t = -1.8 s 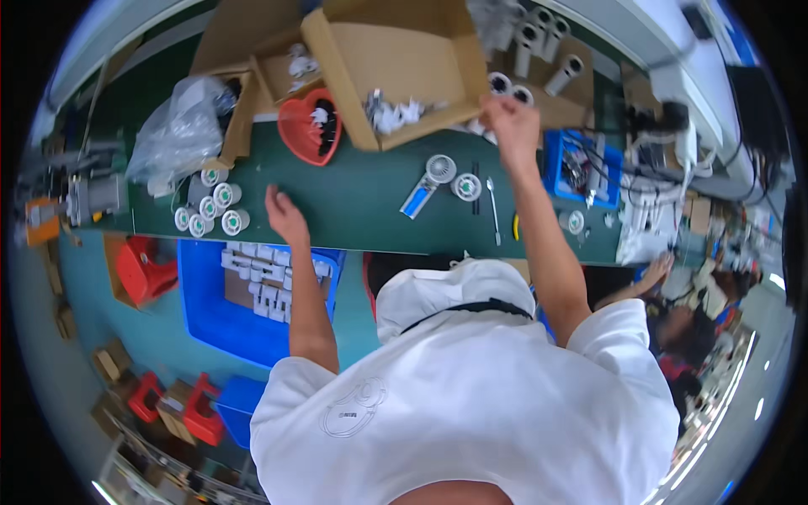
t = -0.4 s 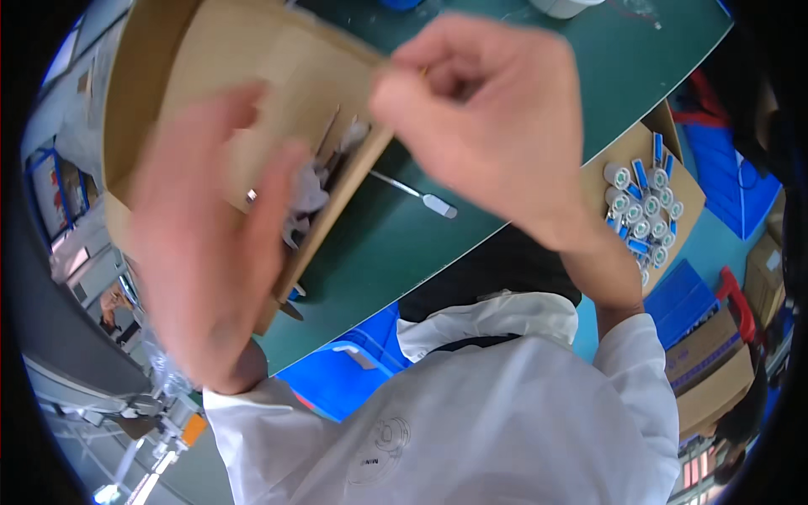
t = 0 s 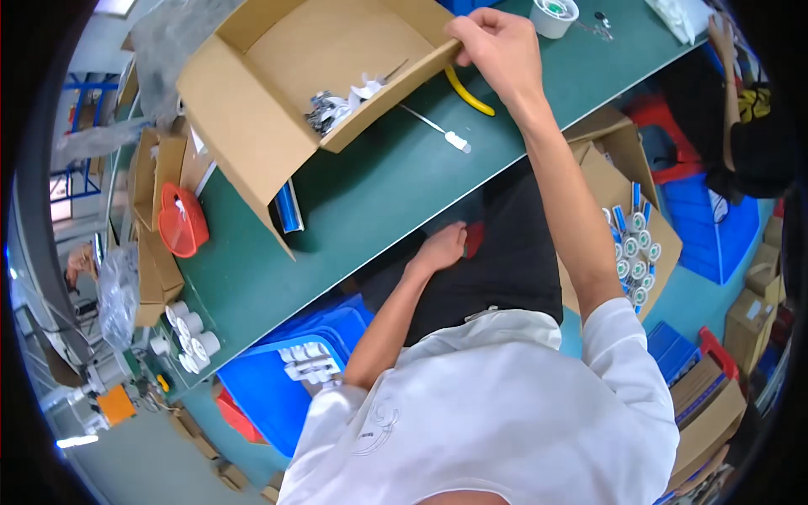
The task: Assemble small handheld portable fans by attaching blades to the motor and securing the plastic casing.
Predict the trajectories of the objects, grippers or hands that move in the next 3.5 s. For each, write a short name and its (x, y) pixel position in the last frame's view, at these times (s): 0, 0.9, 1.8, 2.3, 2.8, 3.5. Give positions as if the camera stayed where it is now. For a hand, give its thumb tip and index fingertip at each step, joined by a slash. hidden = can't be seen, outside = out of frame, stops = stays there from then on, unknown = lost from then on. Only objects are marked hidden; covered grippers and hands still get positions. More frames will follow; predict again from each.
cardboard box with lid flap: (322, 76) (317, 56) stops
bunch of black and silver tweezers: (386, 76) (395, 87) (341, 21) (267, 21) outside (549, 13)
silver metal tweezers: hidden (383, 99) (321, 16) (251, 13) outside outside
white plastic fan blade: hidden (397, 80) outside (355, 19) stops
left hand: (464, 233)/(465, 230) (493, 235)/(485, 213) (313, 47)/(318, 30) (211, 54)/(225, 46) (289, 54)/(297, 15) (346, 37)/(372, 5)
right hand: (447, 42)/(452, 46) (418, 78)/(402, 64) (382, 2)/outside (382, 32)/(364, 8) outside (611, 27)/(565, 5)

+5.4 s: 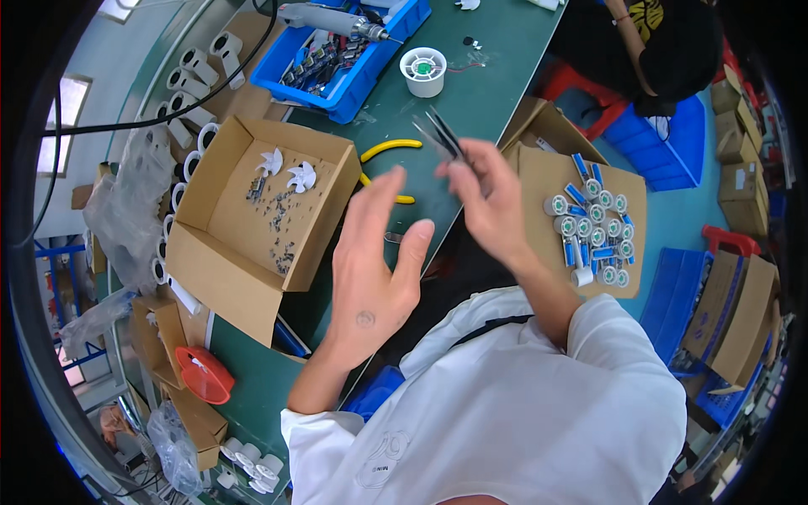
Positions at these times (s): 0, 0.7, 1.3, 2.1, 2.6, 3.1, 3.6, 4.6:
cardboard box with lid flap: (263, 208) (261, 212) (222, 253) (180, 400) (161, 373) (157, 343) (164, 341) (91, 313)
bunch of black and silver tweezers: (452, 149) (428, 112) stops
white plastic fan blade: (270, 162) (270, 162) (223, 176) (182, 331) (165, 320) (184, 304) (192, 287) (117, 261)
left hand: (422, 221)/(404, 183) (174, 232)/(149, 248) (122, 298)/(147, 286) (240, 458)/(206, 420) (196, 410)/(175, 367) (183, 382)/(169, 335) (215, 324)/(201, 300) (171, 372)/(173, 373)
right hand: (452, 168)/(450, 144) (357, 129)/(362, 143) (352, 142)/(337, 171) (200, 292)/(224, 295) (154, 294)/(179, 258) (172, 274)/(176, 235) (153, 266)/(158, 262) (86, 242)/(98, 234)

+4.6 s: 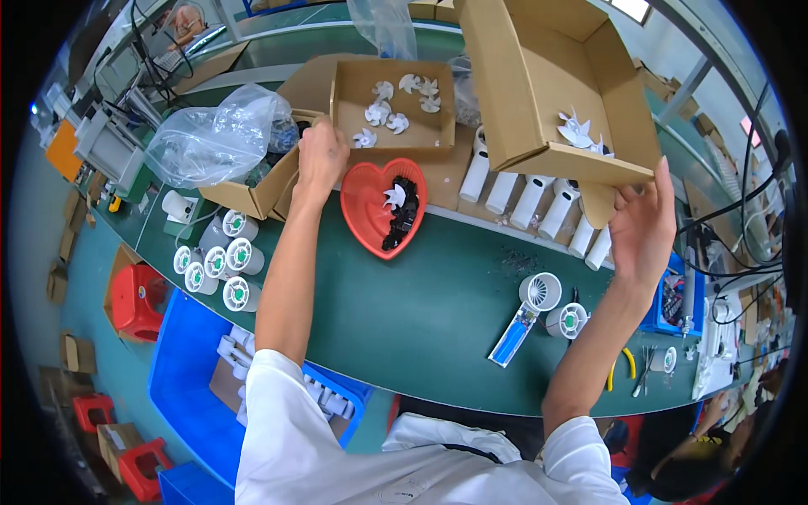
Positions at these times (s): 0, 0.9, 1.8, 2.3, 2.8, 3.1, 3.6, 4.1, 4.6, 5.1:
cardboard box with lid flap: (562, 88) (600, 158) (620, 248) (632, 248) (618, 229) (613, 214) (608, 206) (622, 213) (639, 221) (629, 202)
small open cardboard tray: (393, 106) (379, 221) (399, 266) (344, 256) (296, 216) (331, 135) (323, 178) (392, 202) (446, 173) (361, 124)
white plastic fan blade: (574, 129) (606, 175) (586, 228) (598, 222) (594, 227) (594, 231) (599, 231) (609, 226) (619, 220) (609, 224)
pile of white fan blades: (395, 109) (410, 249) (439, 291) (444, 300) stops
left hand: (336, 129)/(330, 130) (322, 296)/(310, 284) (420, 353)/(352, 340) (388, 343)/(318, 330) (309, 308)/(284, 287) (323, 233)/(284, 204) (348, 296)/(302, 252) (418, 298)/(382, 264) (459, 263)/(420, 221) (371, 211)/(363, 190)
right hand: (666, 166)/(636, 145) (680, 205)/(658, 189) (653, 264)/(631, 242) (657, 267)/(642, 249) (656, 266)/(638, 246) (657, 270)/(640, 250) (660, 270)/(643, 250) (668, 269)/(652, 245) (671, 267)/(657, 244) (664, 267)/(650, 247)

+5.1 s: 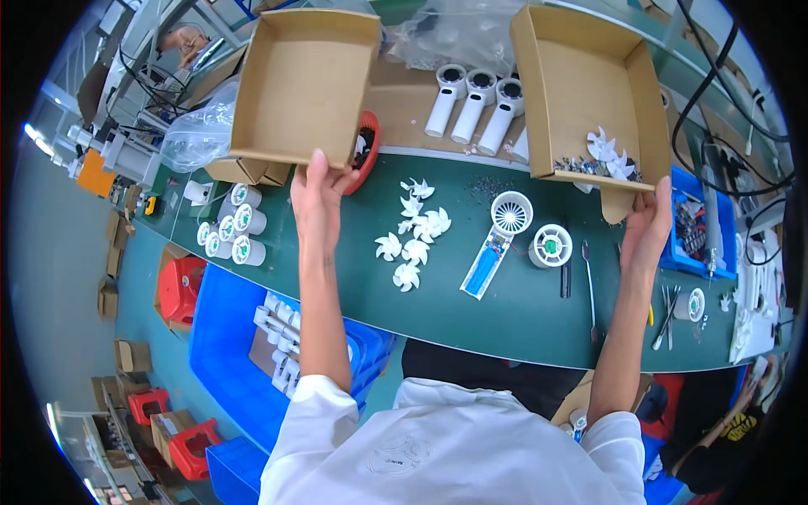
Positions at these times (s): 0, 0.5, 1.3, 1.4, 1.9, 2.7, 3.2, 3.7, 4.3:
cardboard box with lid flap: (591, 101) (589, 98) (582, 106) (578, 106) (484, 104) (339, 80) stops
small open cardboard tray: (307, 88) (304, 54) (306, 64) (300, 66) (293, 70) stops
white plastic fan blade: (601, 144) (602, 150) (604, 167) (602, 164) (516, 142) hidden hidden hidden hidden
red heart-shaped basket: (362, 149) (362, 149) (362, 149) (362, 149) (362, 149) (342, 178) (346, 179) (339, 182) (338, 181)
clear plastic bag of blue parts: (344, 11) (344, 11) (344, 11) (344, 11) (344, 11) (344, 11) (344, 11) (344, 11) outside
left hand: (322, 154)/(327, 142) (304, 48)/(307, 63) (306, 88)/(292, 86) (306, 89)/(294, 85) (327, 94)/(321, 86) (318, 173)/(321, 156) (328, 165)/(331, 158) (300, 145)/(318, 142) (306, 149)/(319, 146)
right hand: (667, 183)/(652, 164) (667, 187)/(649, 167) (672, 208)/(655, 185) (668, 203)/(650, 181) (588, 140)/(572, 135) (362, 82)/(383, 90) (366, 97)/(401, 106) (373, 23)/(364, 16) outside

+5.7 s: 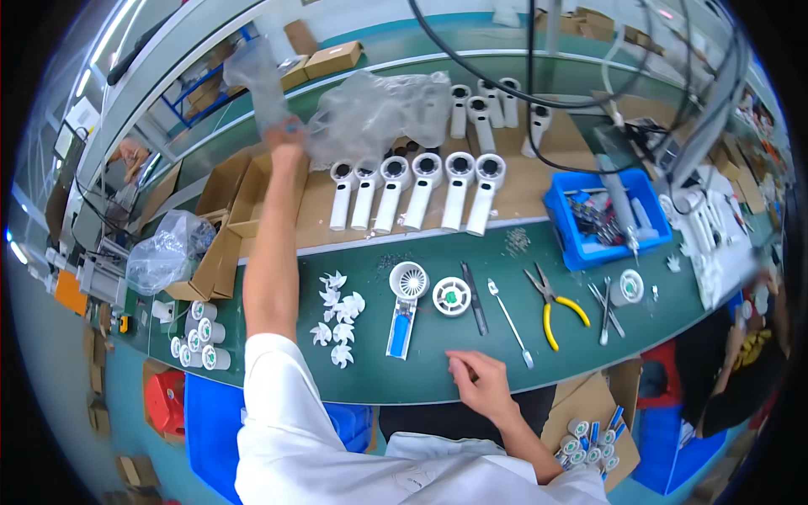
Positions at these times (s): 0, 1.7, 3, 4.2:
clear plastic bag of blue parts: (265, 91) (178, 253) (162, 249) (162, 249)
left hand: (302, 129)/(296, 116) (171, 271)/(167, 285) (452, 400)/(455, 398) (487, 426)/(496, 417)
right hand: (456, 361)/(451, 354) (471, 355)/(464, 351) (466, 351)/(461, 355) (225, 316)/(183, 283)

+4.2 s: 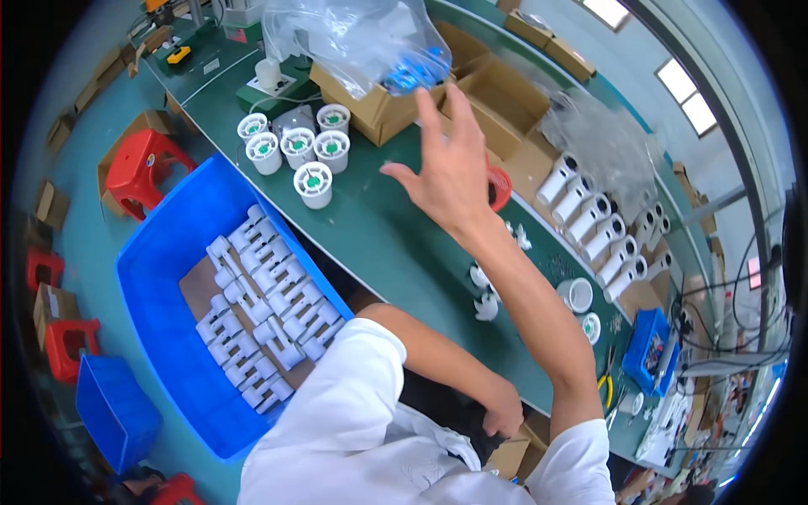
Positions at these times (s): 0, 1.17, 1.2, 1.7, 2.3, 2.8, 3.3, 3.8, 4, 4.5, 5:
clear plastic bag of blue parts: (372, 44) (372, 44) (372, 44) (372, 44) (372, 44) (370, 23) (397, 27) (390, 38) stops
cardboard box holding bagged dark parts: (376, 101) (375, 76) (374, 76) (379, 86) (381, 80) (412, 107) stops
left hand: (489, 429)/(492, 426) (484, 453)/(490, 454) (484, 454)/(490, 454) (481, 460)/(483, 457) (481, 456)/(486, 455) (467, 450)/(476, 453) (458, 232)/(461, 230) (478, 288)/(475, 240) (493, 318)/(499, 258) (499, 292)/(506, 239) (508, 297)/(514, 243)
right hand: (395, 164)/(422, 92) (398, 86)/(403, 47) (398, 90)/(400, 49) (400, 90)/(399, 56) (399, 86)/(400, 64) (381, 111)/(381, 77) (416, 92)/(413, 71) (690, 291)/(706, 256) (673, 402)/(693, 376) (630, 459)/(643, 438) (544, 368)/(550, 359)

